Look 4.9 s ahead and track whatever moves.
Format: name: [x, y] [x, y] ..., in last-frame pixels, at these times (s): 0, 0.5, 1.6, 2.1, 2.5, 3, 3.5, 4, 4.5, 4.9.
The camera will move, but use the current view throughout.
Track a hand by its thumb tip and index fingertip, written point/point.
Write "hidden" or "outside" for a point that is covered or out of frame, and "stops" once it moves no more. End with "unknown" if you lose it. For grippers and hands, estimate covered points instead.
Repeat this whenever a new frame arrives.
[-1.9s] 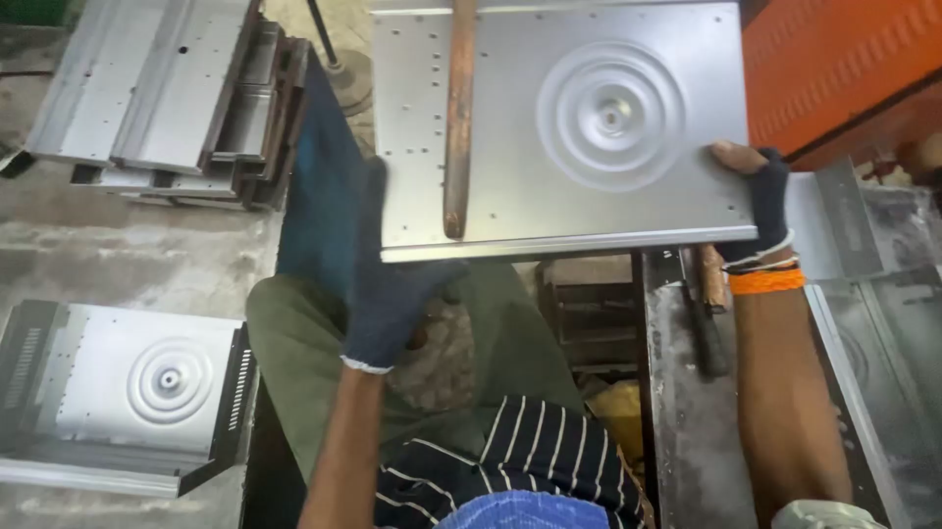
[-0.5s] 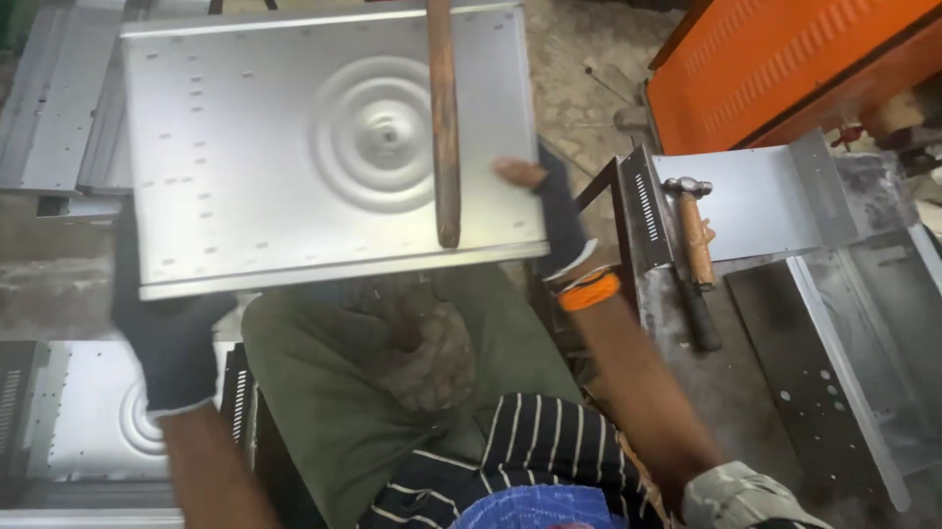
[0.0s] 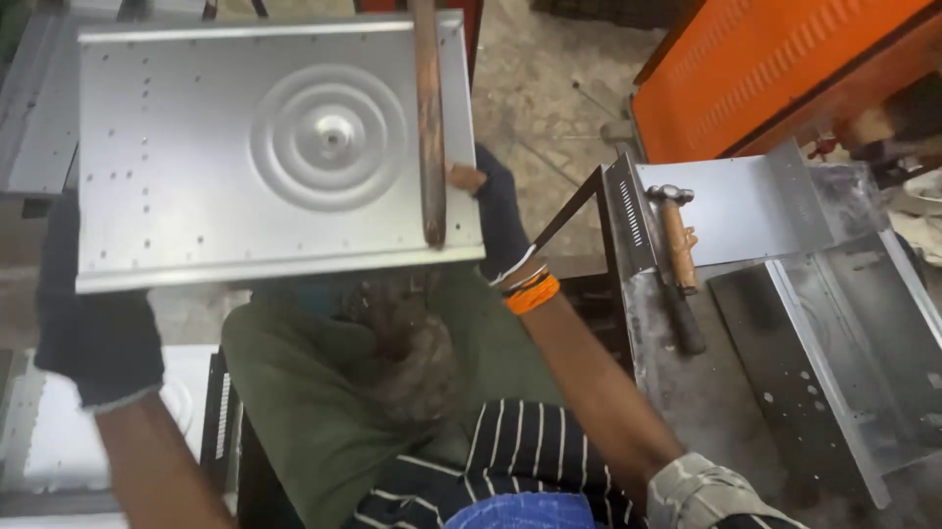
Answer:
vented metal chassis with embossed rings: [280, 150] [471, 148] [454, 218] [478, 221] [478, 222] [486, 227] [471, 185] [481, 202] [474, 262] [404, 343]
left hand: [97, 244]/[69, 201] [291, 248]/[309, 207] [316, 139]/[333, 173] [326, 152]/[350, 150] [332, 160]/[352, 167] [338, 169]/[356, 175] [314, 113]/[344, 143] [320, 134]/[342, 156] [327, 223]/[331, 213] [264, 371]/[260, 361]
right hand: [455, 171]/[443, 150] [590, 220]/[580, 196] [415, 169]/[460, 196] [433, 163]/[481, 197] [435, 165]/[477, 191] [443, 180]/[486, 204] [425, 132]/[468, 162] [435, 154]/[479, 181] [427, 222]/[476, 245] [554, 264]/[567, 305]

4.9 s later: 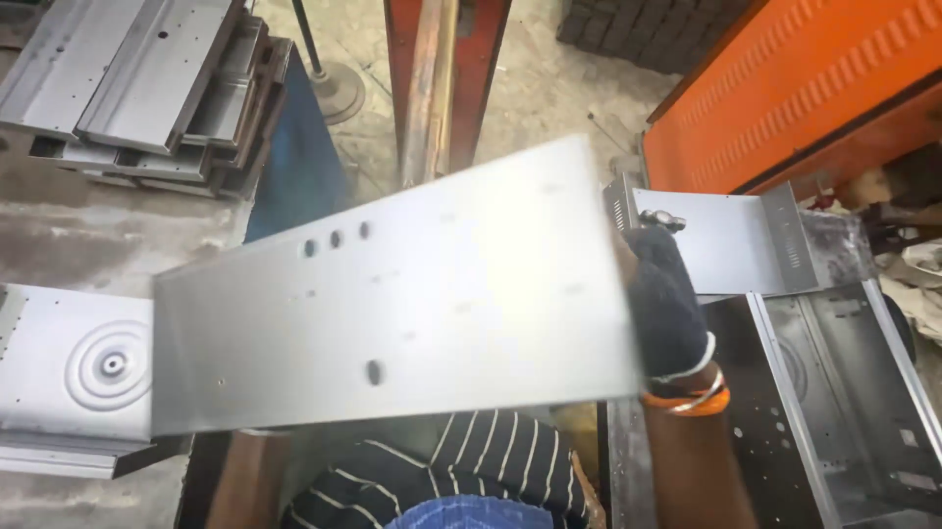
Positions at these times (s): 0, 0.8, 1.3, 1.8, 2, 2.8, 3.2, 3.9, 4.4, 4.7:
vented metal chassis with embossed rings: [427, 301] [320, 172] [325, 159] [327, 166] [329, 154] [359, 126] [351, 142] [440, 306] [880, 446] outside
left hand: [288, 312]/[286, 303] [390, 125]/[344, 169] [387, 117]/[350, 156] [389, 122]/[354, 152] [391, 119]/[363, 145] [410, 83]/[381, 113] [405, 100]/[374, 133] [482, 236]/[442, 274] [802, 480]/[780, 411] [800, 447]/[821, 409]
right hand: [582, 237]/[586, 280] [473, 126]/[453, 167] [465, 114]/[463, 152] [463, 121]/[460, 153] [459, 116]/[458, 148] [488, 89]/[481, 108] [481, 107]/[475, 136] [590, 181]/[542, 248] outside/[864, 334] outside

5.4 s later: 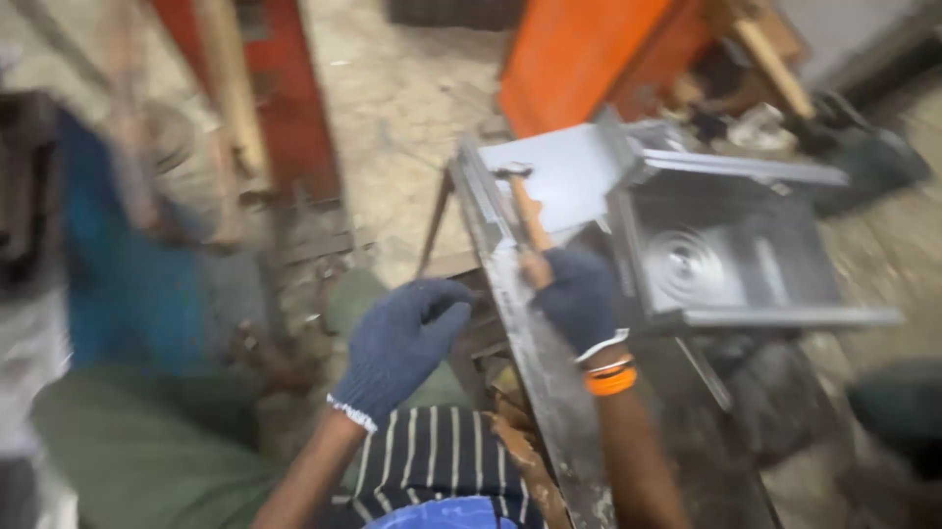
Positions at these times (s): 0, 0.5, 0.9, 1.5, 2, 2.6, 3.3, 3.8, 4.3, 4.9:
vented metal chassis with embossed rings and brown stain: hidden outside outside outside outside [132, 171] [107, 167] [138, 183] [211, 165] [167, 175]
left hand: [464, 311]/[464, 299] [27, 440]/[17, 442] outside outside outside [319, 317]/[317, 284] [247, 297]/[252, 283] [214, 325]/[210, 315] [15, 259]/outside outside
right hand: [522, 260]/[538, 270] [143, 445]/[171, 419] [106, 486]/[132, 458] outside [18, 462]/[17, 365] [419, 256]/[362, 210] [243, 300]/[269, 239] [234, 328]/[259, 296] [275, 318]/[288, 315] [253, 320]/[277, 288]

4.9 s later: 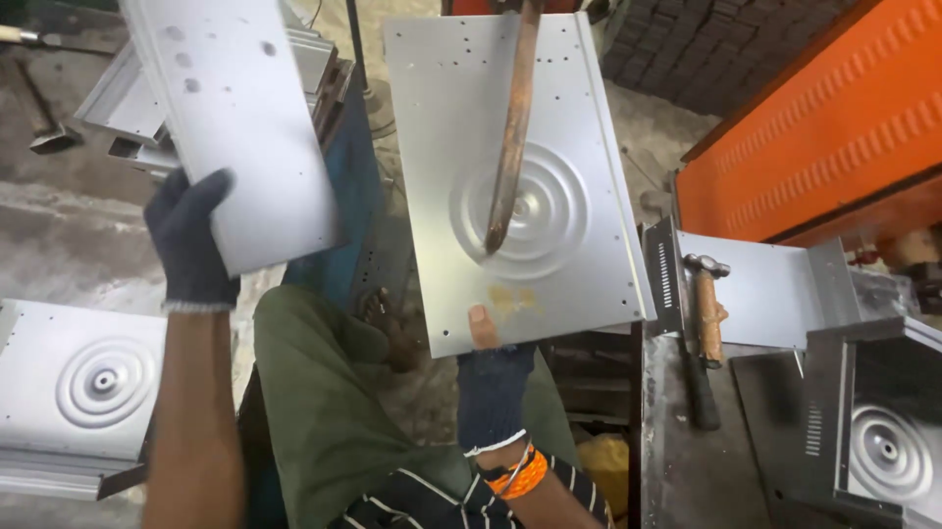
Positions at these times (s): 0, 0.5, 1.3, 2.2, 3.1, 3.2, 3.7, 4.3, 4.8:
vented metal chassis with embossed rings and brown stain: [515, 184] [504, 179] [496, 199] [486, 184] [499, 178] [504, 174] [570, 123] [579, 136] [477, 202]
narrow flanged metal side panel: [235, 118] [258, 219] [369, 261] [374, 206] [394, 188] [394, 184] [456, 134] [470, 146] [397, 279]
left hand: [243, 187]/[245, 171] [263, 250]/[306, 259] [357, 261]/[378, 281] [354, 208]/[404, 207] [422, 249]/[414, 202] [426, 244]/[435, 205] [470, 174]/[455, 110] [488, 195]/[461, 134] [472, 323]/[456, 292]
right hand: [476, 316]/[497, 294] [481, 311]/[497, 285] [494, 321]/[506, 294] [483, 308]/[491, 288] [622, 292]/[607, 269] [633, 274]/[617, 254] [662, 222]/[641, 209] [663, 188]/[632, 182] [702, 239]/[672, 225]

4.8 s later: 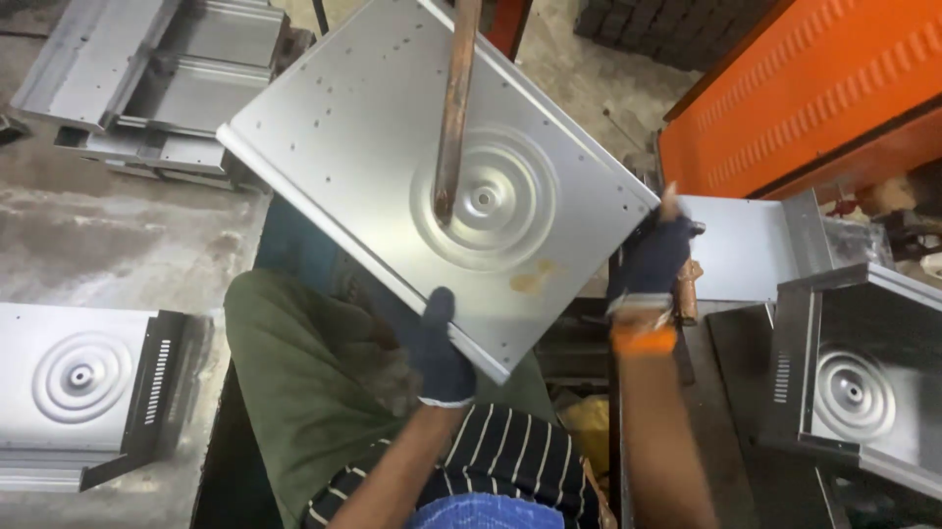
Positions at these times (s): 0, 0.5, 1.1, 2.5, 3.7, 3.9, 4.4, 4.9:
vented metal chassis with embossed rings and brown stain: [442, 173] [444, 172] [508, 160] [569, 136] [555, 119] [529, 124] [460, 122] [421, 126]
narrow flanged metal side panel: [361, 257] [365, 255] [489, 281] [567, 251] [551, 237] [531, 241] [452, 241] [411, 239]
left hand: [444, 299]/[428, 268] [457, 300]/[394, 264] [334, 207]/[327, 160] [416, 184]/[401, 147] [456, 243]/[388, 142] [431, 246]/[370, 164] [354, 244]/[297, 167] [308, 244]/[259, 177]
right hand: [672, 198]/[642, 186] [530, 280]/[540, 257] [653, 211]/[638, 204] [716, 167]/[708, 166] [708, 142]/[688, 152] [683, 139]/[669, 145] [600, 153]/[581, 149] [568, 148]/[550, 138]

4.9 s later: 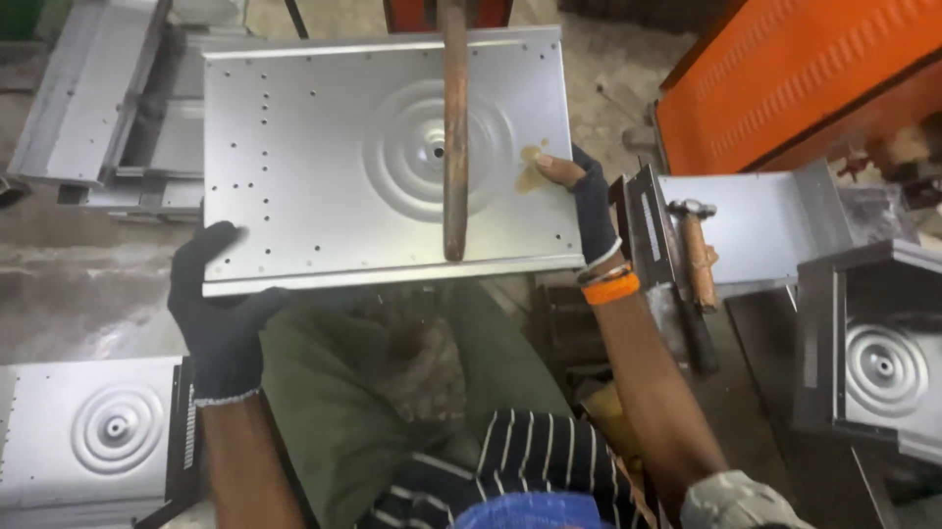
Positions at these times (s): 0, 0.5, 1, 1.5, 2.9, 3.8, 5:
vented metal chassis with embossed rings and brown stain: [390, 159] [304, 167] [478, 159] [492, 206] [520, 235] [523, 242] [514, 213]
narrow flanged metal side panel: [395, 275] [302, 287] [471, 278] [378, 253] [403, 255] [410, 261] [401, 227]
left hand: [289, 295]/[229, 234] [160, 242]/[144, 226] [276, 240]/[294, 221] [378, 197]/[361, 194] [393, 151]/[404, 174] [401, 161]/[409, 184] [384, 125]/[394, 145]
right hand: [544, 161]/[525, 151] [476, 168]/[464, 146] [640, 203]/[619, 193] [560, 232]/[526, 223] [479, 181]/[520, 210] [479, 190]/[524, 220] [470, 158]/[512, 185]

